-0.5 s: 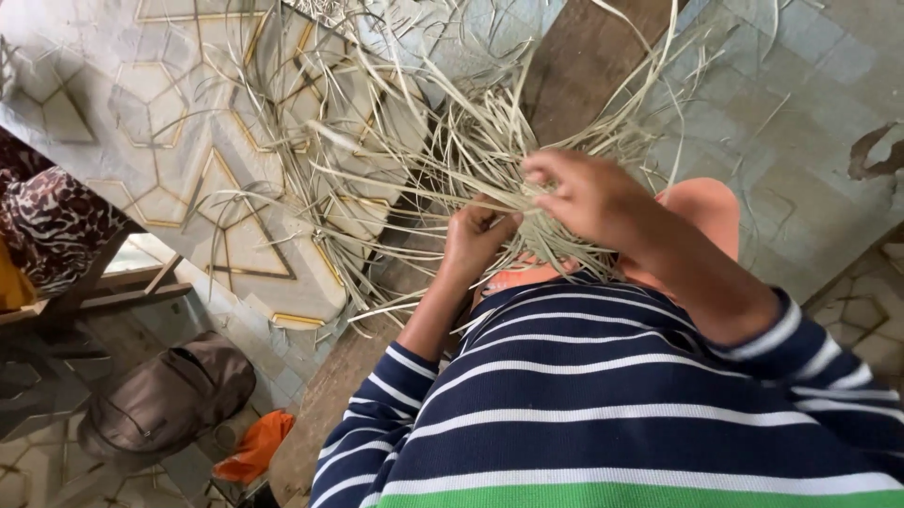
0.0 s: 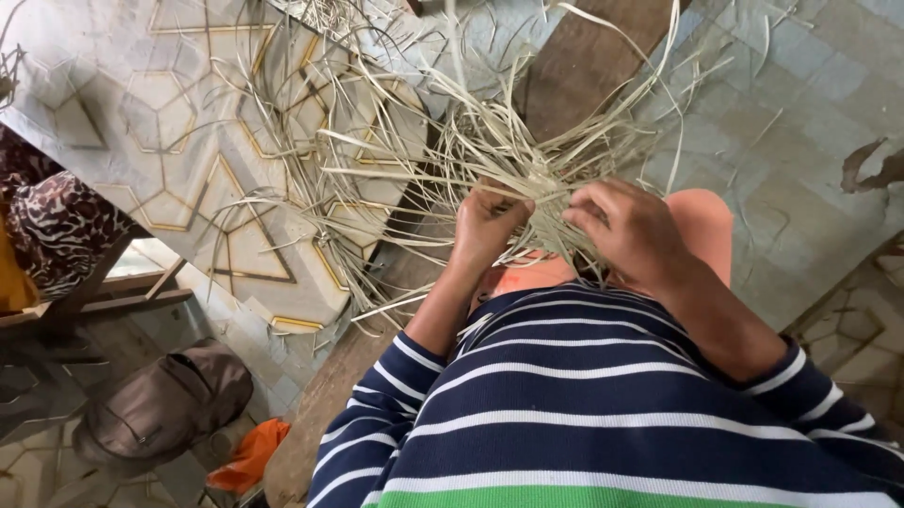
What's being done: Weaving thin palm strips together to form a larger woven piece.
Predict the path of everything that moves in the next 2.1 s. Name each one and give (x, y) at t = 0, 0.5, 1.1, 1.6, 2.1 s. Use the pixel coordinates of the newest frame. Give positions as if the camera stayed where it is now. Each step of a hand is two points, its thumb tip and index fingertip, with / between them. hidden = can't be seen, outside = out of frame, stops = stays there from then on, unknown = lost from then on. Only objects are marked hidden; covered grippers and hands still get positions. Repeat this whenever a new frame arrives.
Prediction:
partly woven palm strip piece: (545, 200) (529, 199) (535, 201) (528, 183) (533, 190)
left hand: (537, 221)/(529, 227) (527, 218)/(529, 211) (453, 207)/(499, 214) (409, 144)/(413, 159) (515, 202)/(517, 187)
right hand: (561, 217)/(570, 202) (538, 210)/(521, 169) (559, 216)/(557, 217) (549, 195)/(551, 190) (543, 189)/(548, 181)

